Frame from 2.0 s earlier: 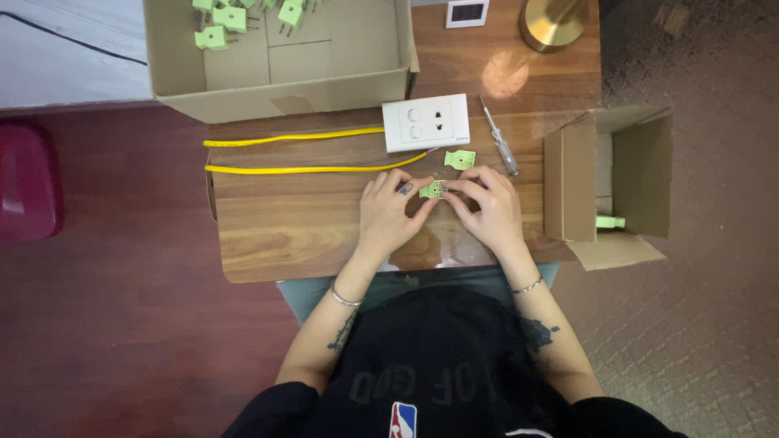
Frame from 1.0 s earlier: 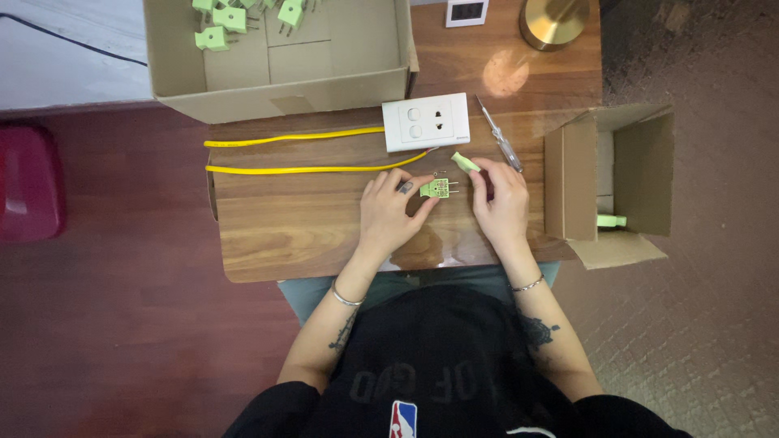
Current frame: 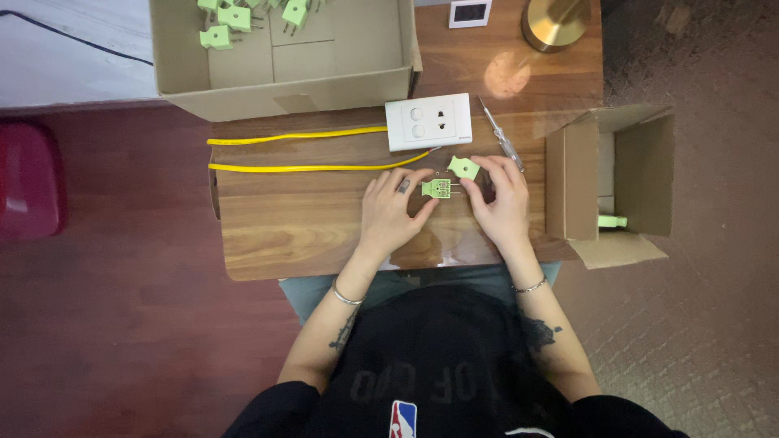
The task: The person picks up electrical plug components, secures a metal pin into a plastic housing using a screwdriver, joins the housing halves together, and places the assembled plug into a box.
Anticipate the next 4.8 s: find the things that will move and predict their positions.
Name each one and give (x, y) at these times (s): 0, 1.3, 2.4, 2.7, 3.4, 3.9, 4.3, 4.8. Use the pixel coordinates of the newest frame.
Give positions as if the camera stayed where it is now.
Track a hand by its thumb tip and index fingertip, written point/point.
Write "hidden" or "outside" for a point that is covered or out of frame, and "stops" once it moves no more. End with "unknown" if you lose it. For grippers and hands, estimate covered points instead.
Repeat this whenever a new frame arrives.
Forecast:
green plug cover half: (464, 168) (437, 187) hidden hidden hidden hidden hidden hidden
left hand: (434, 204)/(432, 174) (432, 203)/(431, 174) (435, 197)/(433, 188) (428, 197)/(428, 190) (421, 196)/(437, 179) (412, 190)/(416, 181) (416, 188)/(415, 184) (432, 194)/(433, 190)
right hand: (462, 180)/(473, 160) (441, 199)/(442, 179) (446, 196)/(447, 186) (442, 197)/(446, 180) stops

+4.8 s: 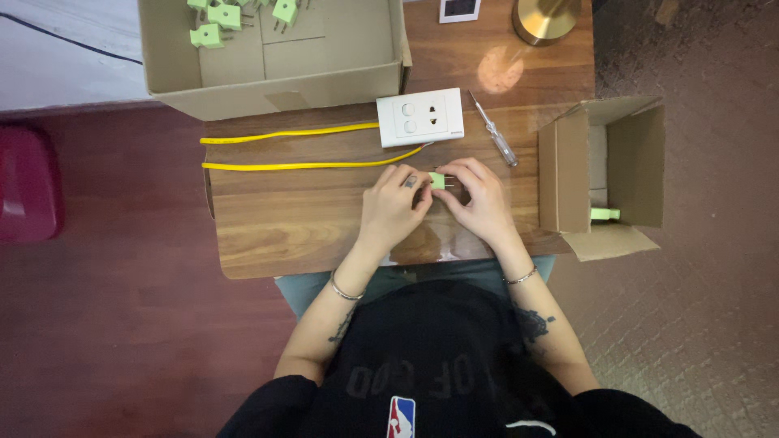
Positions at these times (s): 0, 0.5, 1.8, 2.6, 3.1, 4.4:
green plug body with metal pins: (436, 181) (437, 181) (434, 183) (425, 163) stops
left hand: (425, 190)/(426, 185) (429, 191)/(432, 182) (418, 197)/(429, 188) (424, 175)/(422, 163) stops
right hand: (437, 191)/(438, 172) (437, 191)/(438, 171) (436, 195)/(436, 173) (448, 173)/(446, 167) (442, 169)/(441, 164) (430, 171)/(436, 171)

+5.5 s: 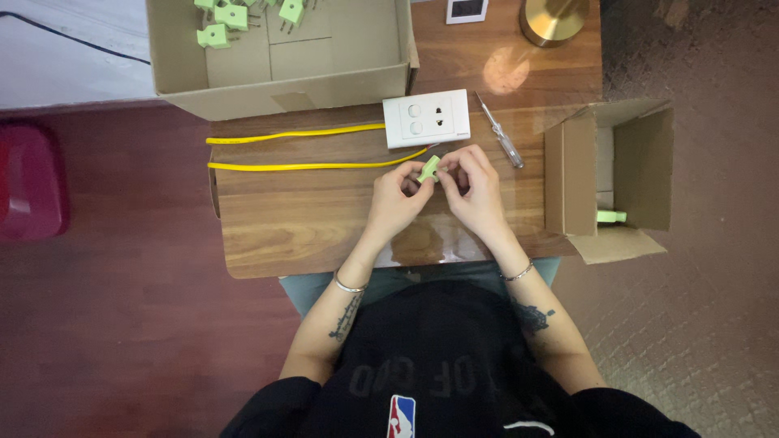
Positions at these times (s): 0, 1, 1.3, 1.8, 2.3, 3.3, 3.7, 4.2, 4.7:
clear-handled screwdriver: (502, 134) (500, 132) (503, 141) (476, 190) (464, 190) (467, 185) stops
right hand: (439, 171)/(440, 167) (501, 154)/(513, 147) (509, 156)/(517, 151) (484, 204)/(481, 196) (473, 201)/(470, 194) (477, 193)/(479, 176) (469, 198)/(471, 181) (468, 194)/(476, 172) (476, 191)/(480, 179)

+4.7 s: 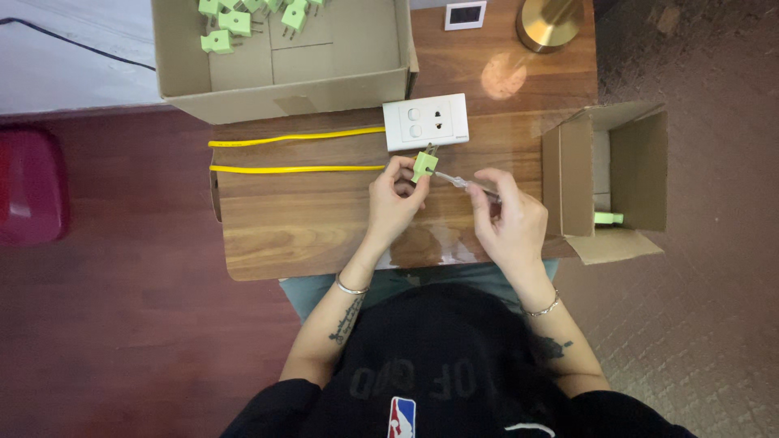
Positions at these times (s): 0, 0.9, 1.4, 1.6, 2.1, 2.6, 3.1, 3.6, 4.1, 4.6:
right hand: (476, 192)/(480, 180) (474, 195)/(476, 182) (475, 192)/(474, 183) (473, 199)/(477, 186) (468, 187)/(479, 177) (473, 192)/(477, 170) (473, 196)/(477, 181) (471, 191)/(475, 174) (470, 193)/(466, 182) (468, 203)/(469, 194)

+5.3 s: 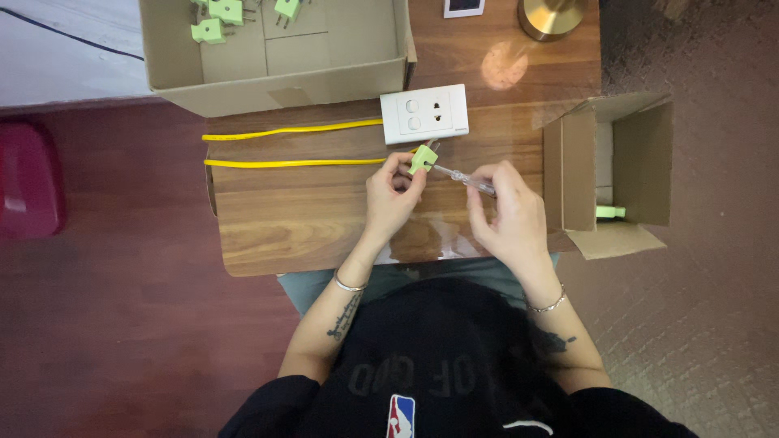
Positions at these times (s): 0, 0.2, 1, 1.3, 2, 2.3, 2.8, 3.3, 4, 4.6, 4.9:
green plug body with metal pins: (422, 159) (422, 160) (425, 162) (423, 162) (422, 162) (424, 162) (424, 162) (421, 164) (606, 174) hidden hidden
clear-handled screwdriver: (464, 179) (461, 180) (459, 186) (455, 184) (449, 183) (454, 184) (493, 170) (490, 137) stops
left hand: (422, 172)/(418, 161) (420, 172)/(419, 162) (424, 174)/(422, 163) (421, 173)/(421, 164) (417, 173)/(420, 163) (420, 174)/(420, 162) (420, 174)/(420, 163) (422, 178)/(420, 164) (611, 190)/(620, 167) (613, 211)/(611, 210) (608, 199)/(608, 204)
right hand: (471, 191)/(473, 181) (466, 189)/(472, 185) (461, 199)/(465, 189) (462, 197)/(464, 188) (448, 184)/(463, 189) (455, 187)/(467, 191) (496, 181)/(508, 184) (486, 149)/(499, 150) (485, 147)/(498, 145) (510, 139)/(515, 138) (508, 141)/(512, 139)

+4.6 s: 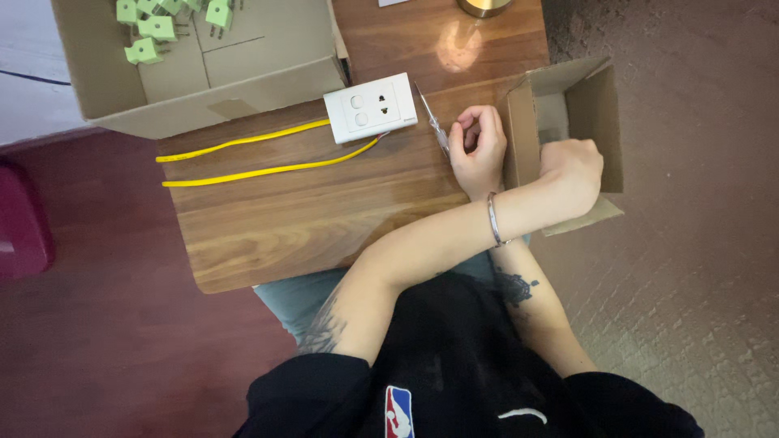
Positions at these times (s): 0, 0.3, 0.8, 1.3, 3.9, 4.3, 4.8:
green two-pin plug: (218, 13) (218, 13) (218, 13) (218, 13) outside (341, 88) (386, 174)
left hand: (579, 181)/(577, 181) (568, 171)/(569, 176) (568, 174)/(565, 174) (567, 168)/(566, 171) (223, 10)/(208, 4) (329, 110)/(332, 76) (389, 191)/(383, 160)

